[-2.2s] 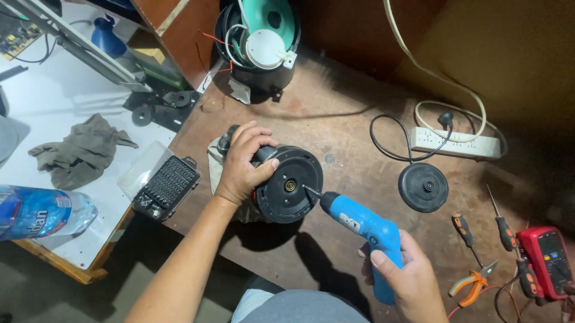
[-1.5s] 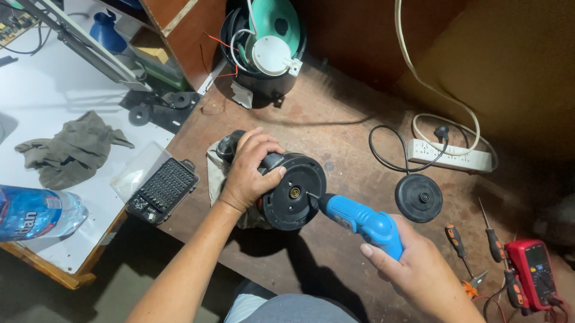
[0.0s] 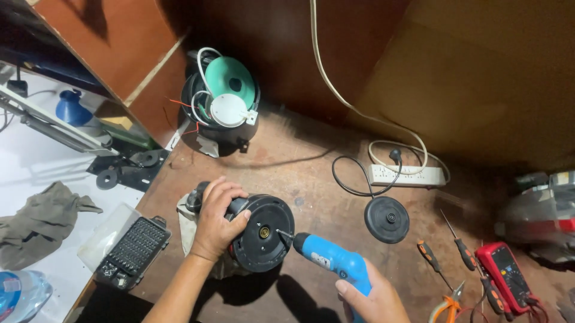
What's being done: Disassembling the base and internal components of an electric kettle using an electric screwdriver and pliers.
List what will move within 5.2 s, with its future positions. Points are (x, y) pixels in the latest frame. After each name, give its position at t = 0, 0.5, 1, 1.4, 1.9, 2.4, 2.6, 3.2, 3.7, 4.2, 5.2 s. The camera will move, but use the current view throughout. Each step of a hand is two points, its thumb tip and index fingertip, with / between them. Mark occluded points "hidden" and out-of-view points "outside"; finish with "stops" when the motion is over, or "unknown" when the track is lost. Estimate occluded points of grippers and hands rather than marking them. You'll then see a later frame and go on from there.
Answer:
blue electric screwdriver: (337, 260) (338, 264) (349, 260) (335, 279) (326, 273) (326, 272) (325, 273) (322, 264) (326, 270) (324, 273) (353, 269)
right hand: (340, 283)/(346, 255) (339, 288)/(342, 260) (360, 271)/(350, 269) (346, 303)/(342, 294) (336, 291)/(333, 278) (340, 289)/(337, 277) (338, 291)/(335, 275) (330, 290)/(335, 270) (333, 293)/(335, 281) (332, 300)/(338, 277) (370, 288)/(361, 280)

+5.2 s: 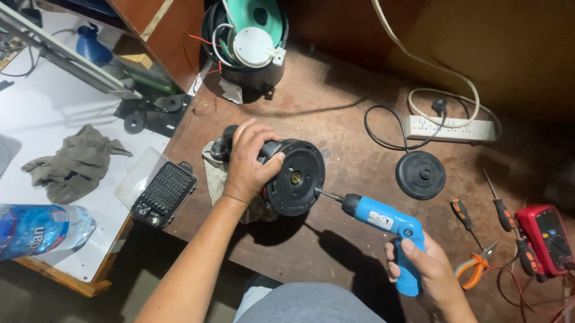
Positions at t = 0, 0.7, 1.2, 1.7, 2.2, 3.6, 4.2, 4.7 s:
steel electric kettle: (268, 170) (275, 170) (272, 170) (272, 164) (265, 163) (266, 138) (282, 161) (283, 176)
black kettle bottom cover: (296, 178) (298, 177) (298, 176) (299, 174) (294, 173) hidden (308, 175) (320, 184)
blue electric screwdriver: (388, 222) (415, 243) stops
left hand: (281, 156)/(277, 140) (281, 153)/(278, 139) (284, 155)/(277, 138) (290, 152)/(281, 137) (291, 153)/(282, 136) (279, 146)/(290, 148) (287, 147)/(295, 143) (305, 169)/(310, 152)
right hand: (403, 241)/(392, 233) (424, 251)/(432, 269) (368, 204)/(371, 204) (379, 178)/(371, 178) (294, 169)/(301, 169) (292, 70)/(298, 57) (329, 185)/(336, 159) (299, 213)/(331, 147)

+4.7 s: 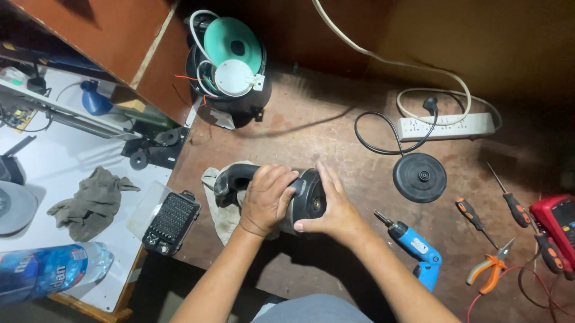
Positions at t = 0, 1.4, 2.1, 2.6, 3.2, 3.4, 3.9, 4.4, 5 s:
steel electric kettle: (274, 197) (279, 197) (293, 216) (336, 216) (332, 212) (339, 215) (326, 210) (312, 208) (322, 205)
black kettle bottom cover: (311, 201) (284, 279) (301, 277) (357, 272) (379, 231) (385, 234) (370, 217) (350, 197) (356, 185)
left hand: (294, 188)/(297, 171) (267, 227)/(252, 208) (267, 183)/(254, 202) (279, 202)/(273, 203) (328, 251)/(293, 212) (335, 256)/(297, 211) (317, 231)/(288, 204) (309, 224)/(268, 183) (315, 196)/(301, 167)
right hand: (293, 232)/(319, 162) (306, 315)/(291, 284) (331, 265)/(330, 248) (380, 231)/(367, 212) (399, 200)/(385, 185) (405, 208)/(389, 190) (388, 228)/(379, 191) (355, 235)/(360, 204) (355, 240)/(355, 232)

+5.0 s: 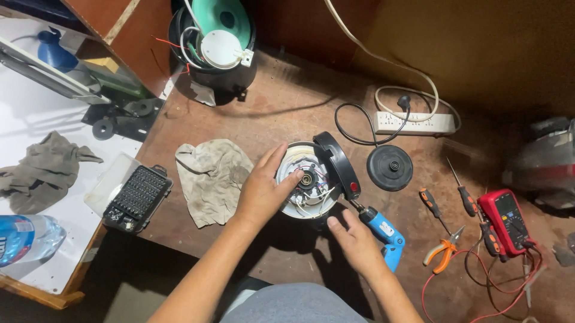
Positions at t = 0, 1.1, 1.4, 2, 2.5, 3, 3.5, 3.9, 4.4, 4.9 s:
steel electric kettle: (304, 182) (326, 200) (351, 233) (349, 273) (361, 282) (363, 287) (361, 286) stops
black kettle bottom cover: (338, 164) (360, 179) (390, 213) (394, 265) (408, 279) (416, 292) (416, 293) (416, 290) (416, 290) (407, 287)
left hand: (300, 170)/(287, 144) (295, 201)/(310, 168) (317, 238)/(335, 205) (321, 276)/(337, 240) (334, 283)/(354, 256) (343, 289)/(363, 264) (343, 284)/(365, 260) (341, 284)/(363, 261) (340, 284)/(363, 260) (329, 270)/(352, 243)
right hand: (333, 218)/(331, 212) (326, 238)/(330, 221) (347, 271)/(352, 252) (340, 312)/(349, 292) outside outside/(379, 288) (366, 316)/(384, 284) (368, 318)/(383, 285) (364, 317)/(379, 287) outside

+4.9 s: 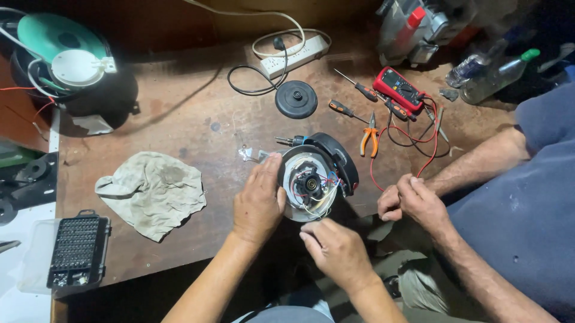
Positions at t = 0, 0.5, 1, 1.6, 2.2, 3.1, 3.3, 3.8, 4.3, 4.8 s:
steel electric kettle: (304, 184) (291, 181) (300, 196) (273, 158) (238, 148) (232, 163) (238, 165) (247, 175) (253, 167) (268, 166)
black kettle bottom cover: (337, 161) (317, 158) (331, 184) (287, 126) (231, 112) (212, 133) (209, 141) (209, 153) (212, 148) (227, 153)
orange-handled pliers: (370, 135) (370, 135) (370, 135) (370, 135) (370, 135) (370, 135) (370, 135) (370, 135) (370, 130) (344, 167)
left hand: (278, 190)/(278, 154) (261, 190)/(258, 157) (270, 206)/(264, 171) (244, 172)/(228, 144) (222, 159)/(201, 155) (232, 171)/(218, 146) (245, 175)/(225, 148) (263, 189)/(235, 158) (267, 182)/(235, 153) (286, 177)/(252, 151)
right hand: (303, 234)/(305, 232) (307, 276)/(308, 275) (331, 234)/(339, 224) (308, 178)/(306, 170) (283, 152)/(268, 137) (278, 150)/(258, 138) (276, 147)/(253, 137) (292, 159)/(286, 139) (358, 140)/(372, 138) (353, 172)/(348, 180)

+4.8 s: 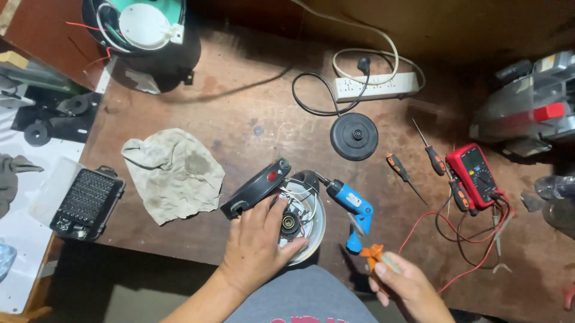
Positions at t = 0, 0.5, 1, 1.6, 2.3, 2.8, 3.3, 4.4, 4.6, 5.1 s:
steel electric kettle: (292, 222) (297, 224) (300, 217) (294, 207) (278, 210) (282, 212) (291, 214) stops
black kettle bottom cover: (256, 188) (259, 190) (262, 185) (254, 179) (236, 183) (252, 177) (264, 175) stops
orange-handled pliers: (373, 253) (343, 261) (331, 254) (322, 243) (321, 236) (360, 241) (326, 225) stops
left hand: (306, 241)/(282, 199) (303, 234)/(287, 201) (303, 228)/(289, 196) (302, 216)/(281, 188) (284, 216)/(264, 193) (284, 225)/(264, 202) (294, 224)/(281, 195) (293, 228)/(281, 197) stops
right hand: (379, 263)/(370, 263) (344, 276)/(334, 277) (328, 271)/(333, 274) (317, 256)/(319, 255) (314, 242)/(309, 253) (362, 262)/(350, 250) (329, 240)/(329, 248) (322, 238)/(325, 246) (324, 242)/(333, 245) (327, 245)/(334, 237)

